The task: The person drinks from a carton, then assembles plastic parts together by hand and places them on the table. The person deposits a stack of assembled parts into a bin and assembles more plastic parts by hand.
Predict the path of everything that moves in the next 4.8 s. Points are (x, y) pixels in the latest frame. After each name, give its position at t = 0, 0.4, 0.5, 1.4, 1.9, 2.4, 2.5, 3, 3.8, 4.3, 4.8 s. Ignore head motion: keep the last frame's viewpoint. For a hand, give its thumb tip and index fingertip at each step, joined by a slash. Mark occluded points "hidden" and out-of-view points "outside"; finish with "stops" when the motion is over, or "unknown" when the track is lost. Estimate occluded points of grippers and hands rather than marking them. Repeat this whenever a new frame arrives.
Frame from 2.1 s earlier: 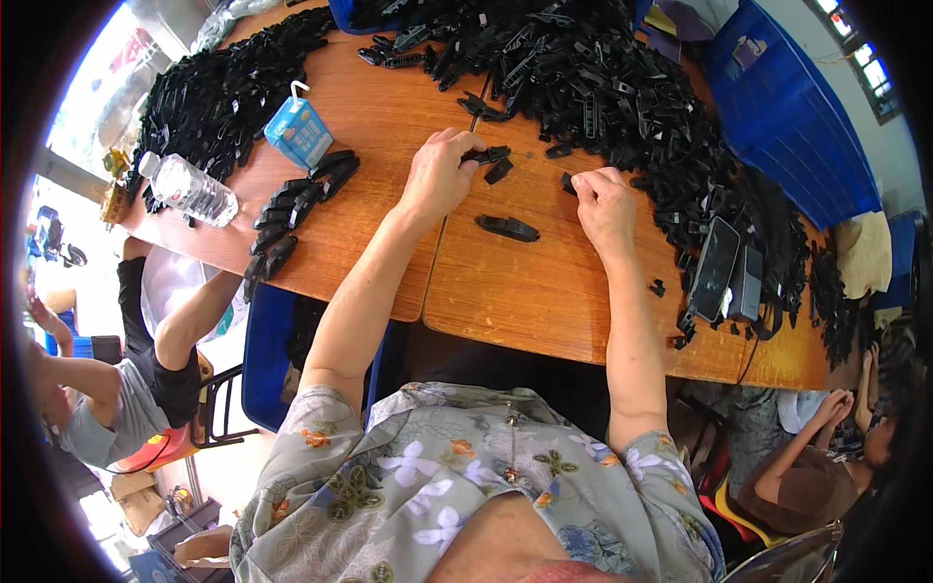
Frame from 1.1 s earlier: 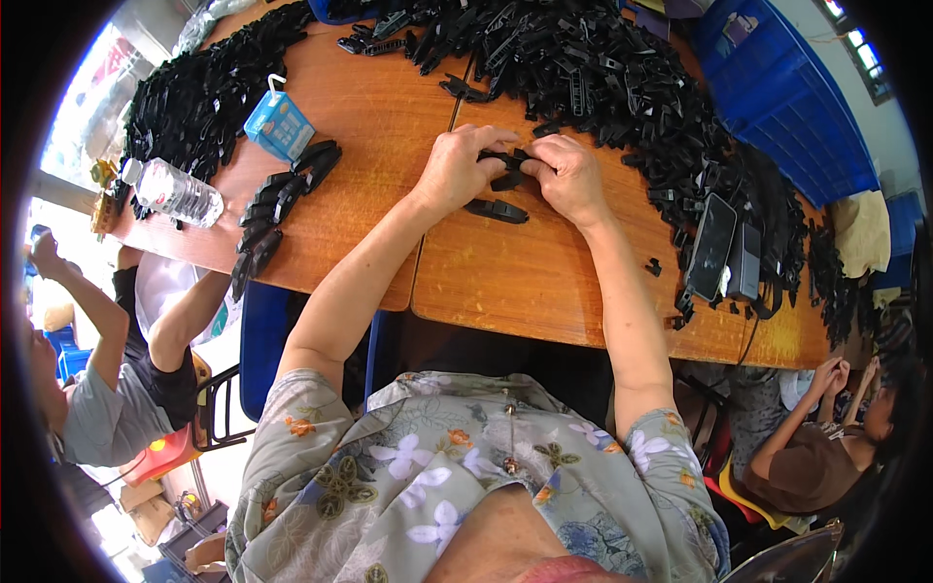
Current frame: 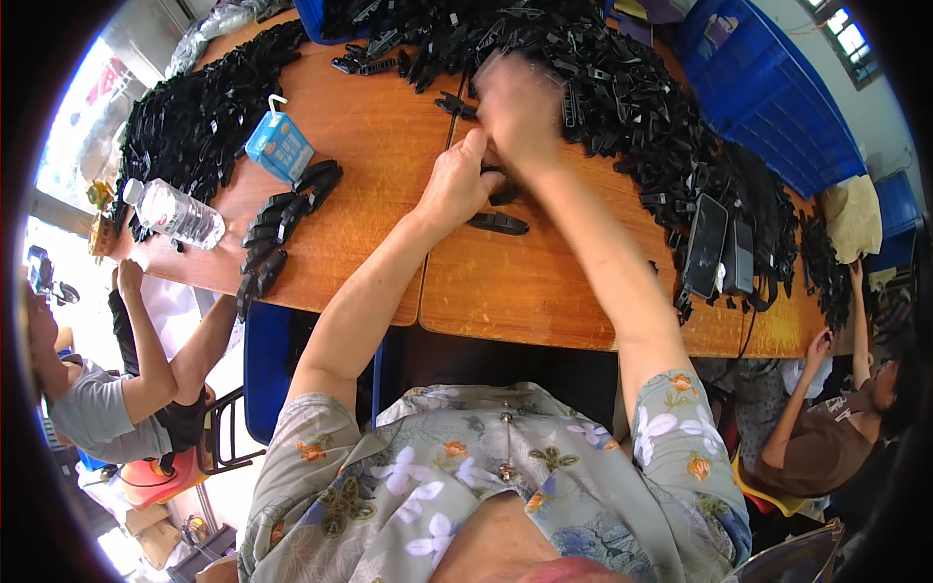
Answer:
black plastic clip: (493, 169) (498, 171) (502, 170) (465, 166) (469, 222) stops
black plastic clip: (458, 106) (458, 106) (458, 106) (458, 106) (462, 106) (496, 175) (491, 177) (492, 182) (515, 205) (501, 225) (501, 225)
small black plastic cap: (503, 197) (503, 197) (503, 197) (501, 205) (541, 192) (552, 171) (545, 171) (516, 182) hidden hidden hidden
small black plastic cap: hidden hidden hidden hidden hidden hidden hidden hidden hidden (486, 143) (534, 167)
left hand: (500, 178)/(495, 145) (495, 177)/(489, 145) (497, 176)/(493, 144) (458, 171)/(467, 156) (453, 113)/(460, 98) (492, 179)/(501, 153) (487, 183)/(500, 151) (482, 189)/(496, 160) (498, 210)/(511, 186) (442, 102)/(441, 96) (419, 63)/(407, 45)
right hand: (506, 82)/(505, 58) (579, 84)/(577, 74) (582, 116)/(579, 108) (510, 205)/(504, 192) (544, 174)/(527, 162) (537, 183)/(547, 176) (535, 182)/(542, 171) (514, 192)/(517, 178) (467, 134)/(459, 122) (495, 154)/(488, 143) (536, 175)/(533, 158)

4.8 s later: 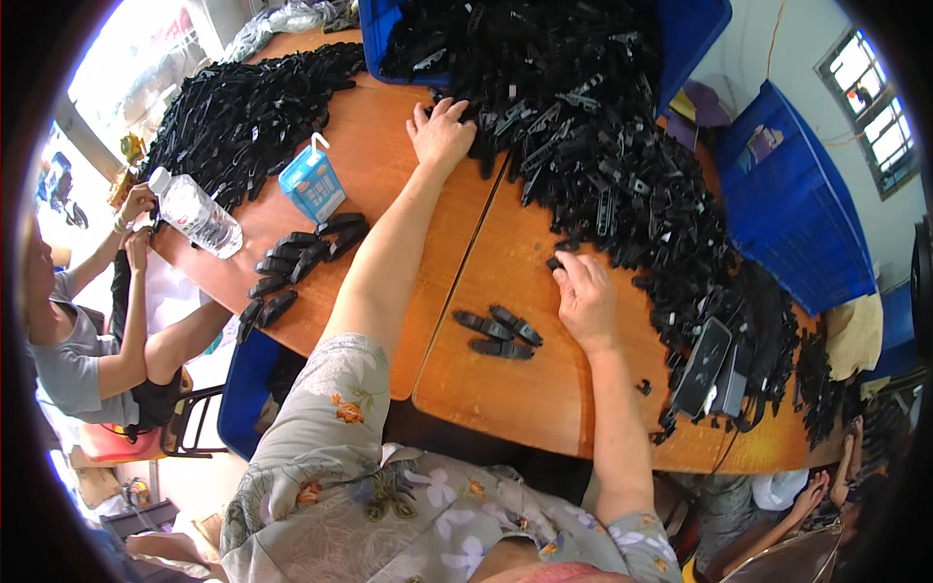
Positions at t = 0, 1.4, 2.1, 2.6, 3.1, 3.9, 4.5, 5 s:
black plastic clip: (437, 111) (500, 273) (522, 297) (521, 332) stops
black plastic clip: hidden hidden hidden (465, 223) (517, 260) (529, 285) (535, 319) (535, 319)
black plastic clip: hidden hidden hidden hidden (484, 189) (484, 189) (486, 194) (520, 242)
small black plastic cap: (555, 264) (557, 269) (533, 279) hidden hidden hidden hidden hidden
left hand: (466, 125)/(458, 102) (481, 255)/(484, 237) (505, 279)/(514, 260) (471, 218)/(477, 196) (507, 265)/(507, 244) (516, 269)/(531, 245) (473, 206)/(491, 183) (498, 245)/(508, 241)
right hand: (556, 272)/(557, 255) (551, 279)/(559, 269) (530, 279)/(534, 273) (549, 268)/(547, 248) (550, 271)/(557, 259) (542, 278)/(547, 271) (574, 275)/(576, 267) (560, 263)/(566, 259)

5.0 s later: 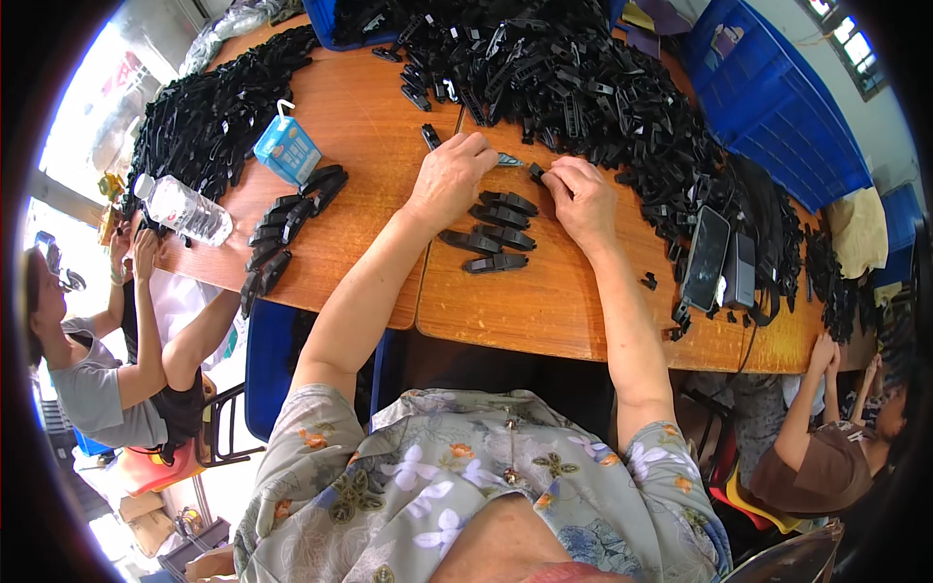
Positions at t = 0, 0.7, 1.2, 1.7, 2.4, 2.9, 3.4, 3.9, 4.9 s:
black plastic clip: (499, 159) (499, 170) (507, 181) (515, 191) (503, 196) stops
black plastic clip: (432, 138) (432, 138) (432, 138) (432, 138) (424, 144) (454, 148) (479, 153) (489, 163) (493, 167)
small black plastic cap: (538, 173) (544, 172) (532, 184) (538, 194) hidden hidden hidden hidden hidden
small black plastic cap: hidden hidden hidden hidden (652, 215) (569, 169) (533, 163) (517, 166) (532, 180)
left hand: (478, 167)/(488, 162) (495, 175)/(504, 149) (501, 183)/(510, 155) (504, 191)/(512, 165) (425, 127)/(412, 115) (451, 133)/(447, 125) (472, 147)/(482, 131) (480, 165)/(479, 149) (487, 170)/(489, 154)
right hand: (544, 175)/(549, 171) (541, 180)/(546, 167) (531, 193)/(536, 185) (544, 201)/(548, 196) (648, 215)/(661, 230) (595, 179)/(592, 174) (542, 170)/(556, 173) (522, 170)/(525, 167) (535, 171)/(538, 172)

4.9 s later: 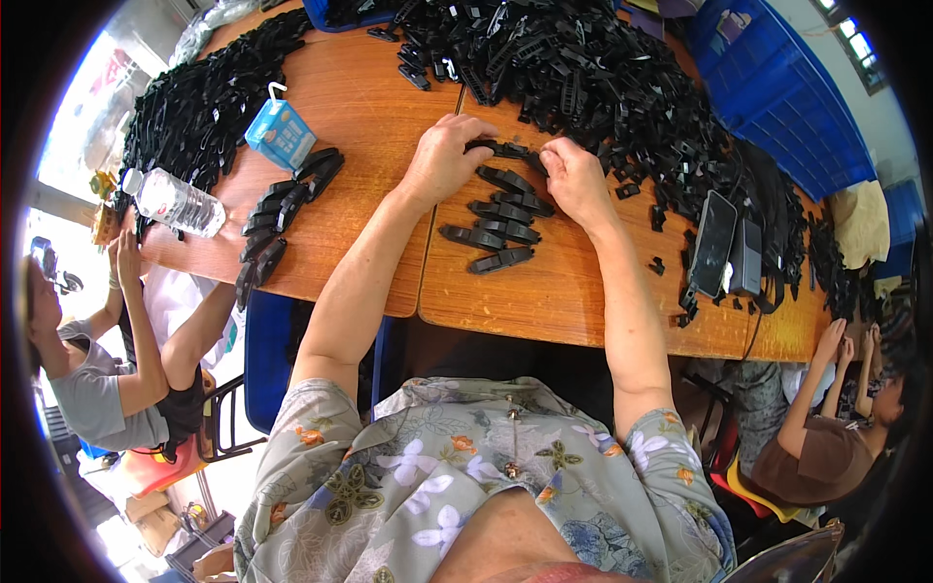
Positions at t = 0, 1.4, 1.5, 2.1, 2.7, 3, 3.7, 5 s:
black plastic clip: (500, 259) (500, 259) (500, 259) (357, 266) (291, 286) stops
black plastic clip: (471, 236) (471, 236) (471, 236) (337, 259) (282, 274) stops
black plastic clip: (507, 230) hidden hidden (340, 242) (272, 264) stops
black plastic clip: (500, 211) (500, 211) (500, 211) (324, 244) hidden hidden hidden hidden
black plastic clip: (522, 203) hidden hidden (339, 227) hidden hidden hidden hidden
black plastic clip: (504, 179) (504, 179) (504, 179) (309, 231) hidden hidden hidden hidden
black plastic clip: hidden hidden hidden hidden (405, 68) (436, 124) (479, 182) (488, 194)
black plastic clip: hidden hidden hidden hidden (427, 66) (455, 106) (457, 131) (457, 131)
small black plastic cap: hidden hidden hidden (526, 155) (530, 160) (532, 163) (520, 169) (506, 192)
left hand: (489, 150)/(490, 133) (552, 236)/(546, 166) (567, 250)/(566, 181) (388, 243)/(373, 212) (433, 74)/(409, 51) (475, 134)/(449, 90) (459, 178)/(470, 165) (473, 198)/(481, 167)
right hand: (538, 151)/(541, 152) (586, 122)/(589, 130) (582, 124)/(586, 130) (539, 158)/(526, 145) (522, 165)/(518, 151) (524, 160)/(531, 146) (521, 173)/(523, 161) (500, 199)/(509, 193)

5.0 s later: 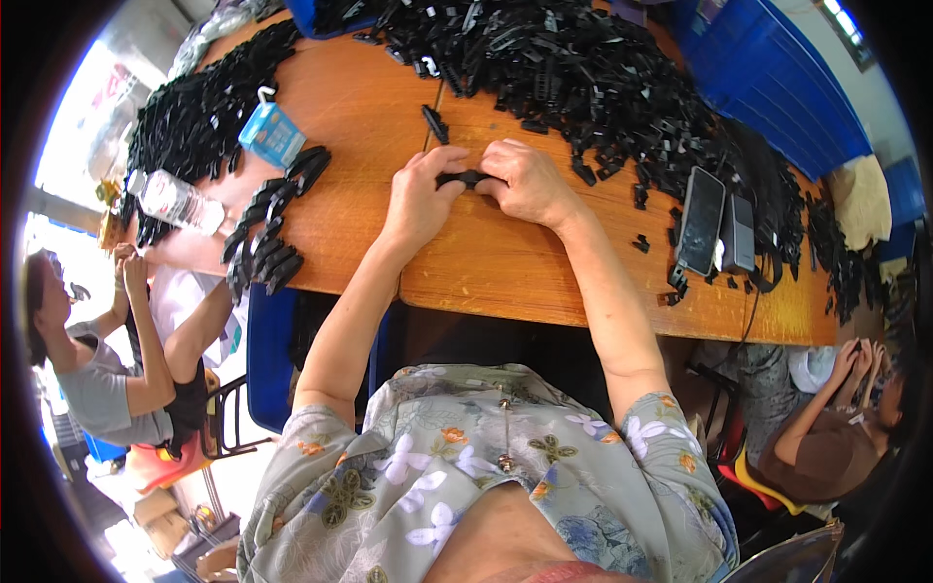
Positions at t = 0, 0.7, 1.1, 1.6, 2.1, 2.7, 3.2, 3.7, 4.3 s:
black plastic clip: (464, 179) (442, 201) stops
black plastic clip: (436, 124) (435, 136) (438, 153) (455, 161) (455, 164) (461, 181) stops
black plastic clip: hidden hidden hidden hidden hidden (441, 84) (477, 127) (481, 127) (496, 145)
small black plastic cap: hidden hidden (499, 160) (486, 160) (476, 165) hidden hidden hidden hidden
left hand: (455, 187)/(461, 156) (443, 130)/(437, 116) (438, 162)/(432, 144) (451, 167)/(452, 149) (452, 173)/(456, 145) (444, 87)/(458, 71) (488, 126)/(482, 128) (484, 120)/(480, 119) (491, 153)/(501, 134)
right hand: (480, 186)/(488, 179) (511, 163)/(496, 157) (496, 155)/(493, 143) (494, 167)/(495, 155) (479, 173)/(488, 171) (511, 146)/(498, 125) (532, 149)/(529, 131) (536, 149)/(535, 132) (528, 153)/(526, 135)

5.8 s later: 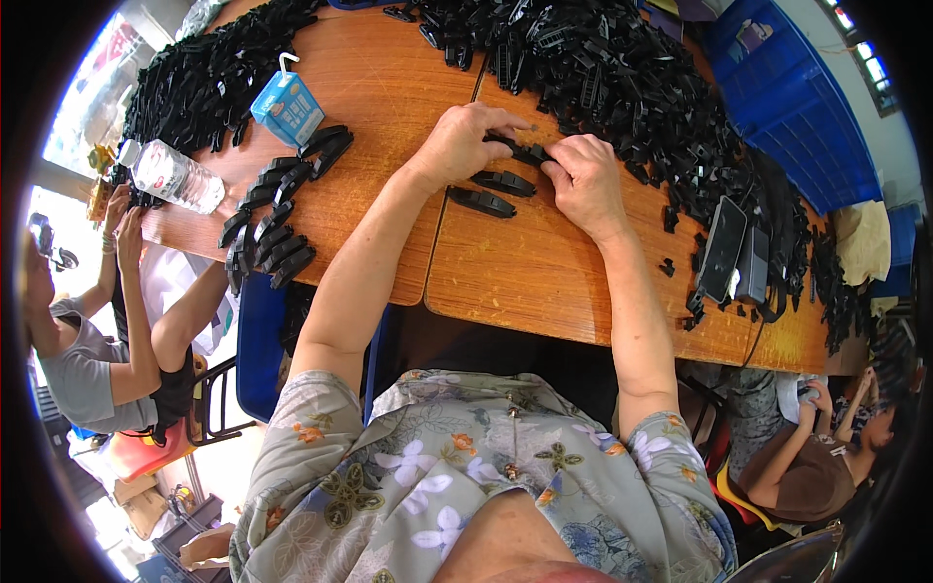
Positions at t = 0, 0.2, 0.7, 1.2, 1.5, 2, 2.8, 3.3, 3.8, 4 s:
black plastic clip: (515, 149) (522, 148) (529, 183) stops
black plastic clip: hidden hidden (493, 68) (471, 100) (501, 120) (499, 131) (527, 155) (522, 172) stops
black plastic clip: hidden hidden hidden (533, 119) (533, 119) (533, 119) (533, 119) (533, 119) (533, 129) (514, 131)
small black plastic cap: hidden hidden (558, 140) (550, 156) (545, 155) (564, 148) (554, 161) hidden hidden hidden
small black plastic cap: hidden hidden hidden hidden hidden hidden hidden (608, 166) (572, 153) (554, 152)
left hand: (508, 150)/(526, 122) (511, 154)/(527, 122) (506, 74)/(494, 49) (483, 106)/(487, 90) (498, 119)/(493, 113) (495, 135)/(490, 120) (519, 155)/(534, 130) (511, 138)/(521, 120) (539, 150)/(545, 126) (514, 141)/(537, 113)
right hand: (544, 165)/(546, 154) (534, 161)/(538, 157) (561, 145)/(562, 133) (533, 157)/(541, 145) (539, 158)/(542, 136) (571, 159)/(574, 149) (558, 171)/(561, 162) (613, 165)/(611, 159) (571, 159)/(577, 162) (558, 158)/(556, 159)

